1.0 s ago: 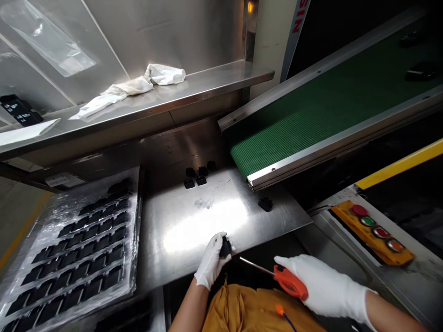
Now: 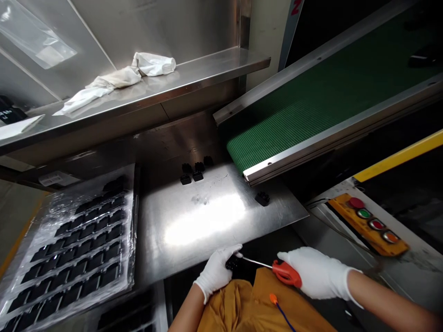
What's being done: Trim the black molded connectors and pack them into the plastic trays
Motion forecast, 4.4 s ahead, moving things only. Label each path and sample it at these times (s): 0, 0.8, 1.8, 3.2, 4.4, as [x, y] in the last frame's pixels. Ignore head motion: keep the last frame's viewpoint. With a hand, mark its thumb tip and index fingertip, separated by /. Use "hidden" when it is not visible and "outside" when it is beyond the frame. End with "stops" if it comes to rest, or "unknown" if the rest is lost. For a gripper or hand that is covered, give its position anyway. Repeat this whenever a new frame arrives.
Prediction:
orange air blow gun: [283, 277] [281, 274] [275, 261] [295, 140] [290, 146]
black molded connector: [232, 263] [226, 246] [225, 241] [249, 232] [308, 314]
left hand: [233, 271]/[241, 251] [236, 249]/[233, 244] [226, 229]/[224, 225] [246, 226]/[249, 220] [291, 287]/[316, 295]

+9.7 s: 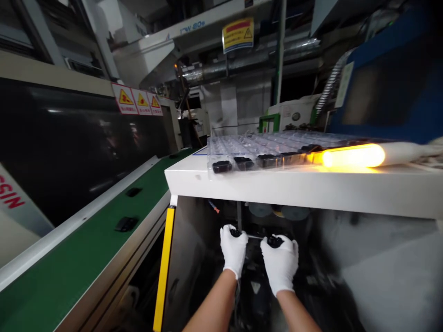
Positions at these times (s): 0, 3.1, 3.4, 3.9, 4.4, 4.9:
black molded connector: [126, 224] [126, 224] [122, 234] [168, 237] [223, 240] [286, 244]
black molded connector: [133, 192] [133, 192] [133, 192] [130, 194] [115, 192] [189, 253]
right hand: [269, 237]/[274, 237] [55, 308]/[79, 294] [97, 242]/[118, 236] unknown

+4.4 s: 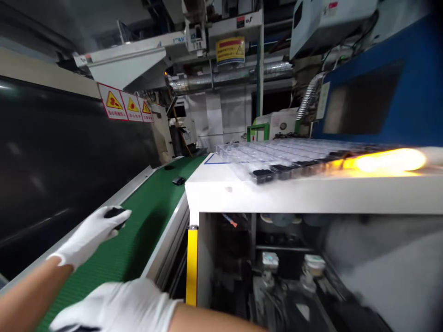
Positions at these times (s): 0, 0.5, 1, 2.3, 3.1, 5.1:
black molded connector: [264, 272] [338, 262] [320, 251] [314, 247] [317, 254] hidden
black molded connector: [116, 217] [233, 288] [267, 247] [266, 245] [269, 250] hidden
left hand: [134, 212]/[130, 214] [240, 307]/[244, 286] [280, 261]/[273, 247] [276, 246]/[270, 244] [281, 250]/[276, 250] unknown
right hand: outside [330, 268]/[313, 252] [319, 264]/[303, 251] [307, 247]/[300, 240] [307, 249]/[302, 235] outside

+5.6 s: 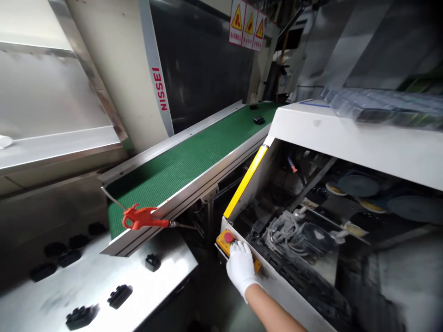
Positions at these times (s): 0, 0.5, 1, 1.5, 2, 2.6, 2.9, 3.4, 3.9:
orange air blow gun: [141, 219] [141, 219] [141, 219] [141, 219] [145, 226] outside outside outside outside
black molded connector: [81, 317] [81, 317] [81, 317] outside outside outside outside outside hidden
right hand: [233, 258]/[231, 247] [223, 281]/[219, 272] outside outside [136, 238]/[151, 211] outside outside outside outside

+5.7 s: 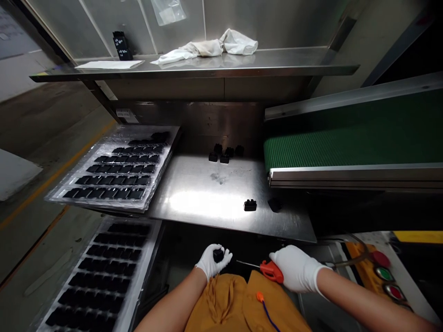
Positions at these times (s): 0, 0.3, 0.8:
left hand: [221, 246]/[218, 246] [222, 246]/[220, 245] [226, 236]/[225, 246]

